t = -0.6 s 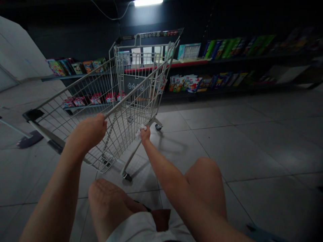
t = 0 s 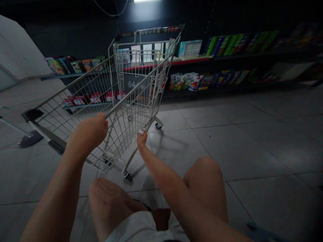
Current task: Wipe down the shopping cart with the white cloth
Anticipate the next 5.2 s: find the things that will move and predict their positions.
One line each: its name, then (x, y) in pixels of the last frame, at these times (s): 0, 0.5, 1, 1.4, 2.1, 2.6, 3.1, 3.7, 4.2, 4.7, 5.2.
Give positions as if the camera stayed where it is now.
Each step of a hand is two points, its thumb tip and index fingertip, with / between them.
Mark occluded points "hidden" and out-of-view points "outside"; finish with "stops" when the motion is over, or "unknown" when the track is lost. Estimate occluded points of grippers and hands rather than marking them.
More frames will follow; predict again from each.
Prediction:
metal shopping cart: (119, 102) (117, 105) (117, 106) (117, 108) (116, 109) (117, 110) (123, 108) (129, 110) (132, 111) (128, 111) (127, 112)
white cloth: (141, 133) (144, 111) (148, 100) (119, 137) (125, 114) (129, 101) (137, 89) (172, 75) (164, 90) (155, 90) (158, 94)
left hand: (105, 123)/(101, 122) (105, 123)/(102, 123) (106, 123)/(103, 124) (107, 125)/(104, 124) (116, 137)/(108, 126) (112, 137)/(104, 133) (106, 128)/(94, 129) (132, 115)/(125, 116) (125, 116)/(117, 119) (113, 118)/(107, 121) (109, 120)/(103, 123)
right hand: (138, 136)/(138, 131) (144, 116)/(144, 111) (147, 105)/(147, 96) (117, 133)/(115, 128) unknown

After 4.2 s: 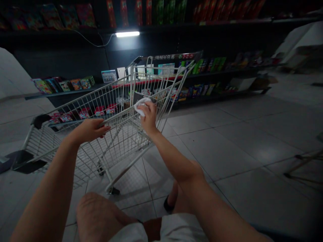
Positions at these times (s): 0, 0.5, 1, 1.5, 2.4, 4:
metal shopping cart: (116, 124) (113, 125) (112, 125) (113, 124) (116, 122) (96, 125)
white cloth: (142, 106) (135, 107) (137, 110) (138, 123) (137, 148) (194, 63)
left hand: (110, 129)/(104, 132) (100, 131)/(95, 134) (96, 133)/(91, 136) unknown
right hand: (140, 117)/(135, 113) (133, 118)/(127, 116) (135, 120)/(129, 118) (136, 133)/(131, 129) (138, 152)/(134, 149) (190, 72)/(186, 58)

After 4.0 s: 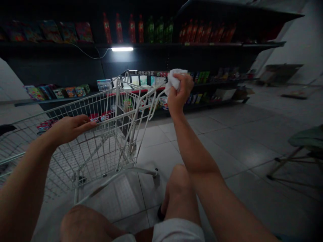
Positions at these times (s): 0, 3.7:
metal shopping cart: (88, 131) (73, 138)
white cloth: (175, 79) (140, 103)
left hand: (95, 124)/(91, 127) (112, 129)/(101, 135)
right hand: (172, 86)/(168, 75) (143, 96)/(137, 96)

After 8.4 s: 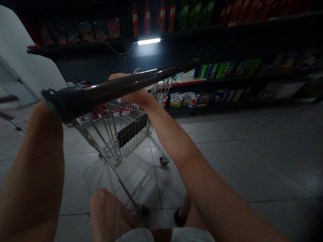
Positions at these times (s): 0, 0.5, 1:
white cloth: hidden (108, 99) (136, 108)

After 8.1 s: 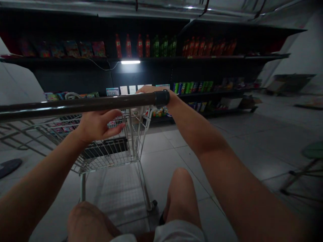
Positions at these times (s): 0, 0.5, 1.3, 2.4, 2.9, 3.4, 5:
metal shopping cart: (103, 131) (107, 130) (112, 130) hidden hidden hidden (131, 122)
white cloth: (141, 101) (147, 124) (139, 152) (145, 143) (144, 145) (136, 150) (127, 159)
left hand: (122, 124)/(120, 118) (146, 110)/(142, 110) (151, 107)/(144, 107) unknown
right hand: (138, 101)/(138, 101) (147, 129)/(141, 123) (140, 160)/(136, 151) (144, 144)/(142, 141) (142, 147)/(139, 143) (136, 153)/(133, 148) (125, 150)/(126, 152)

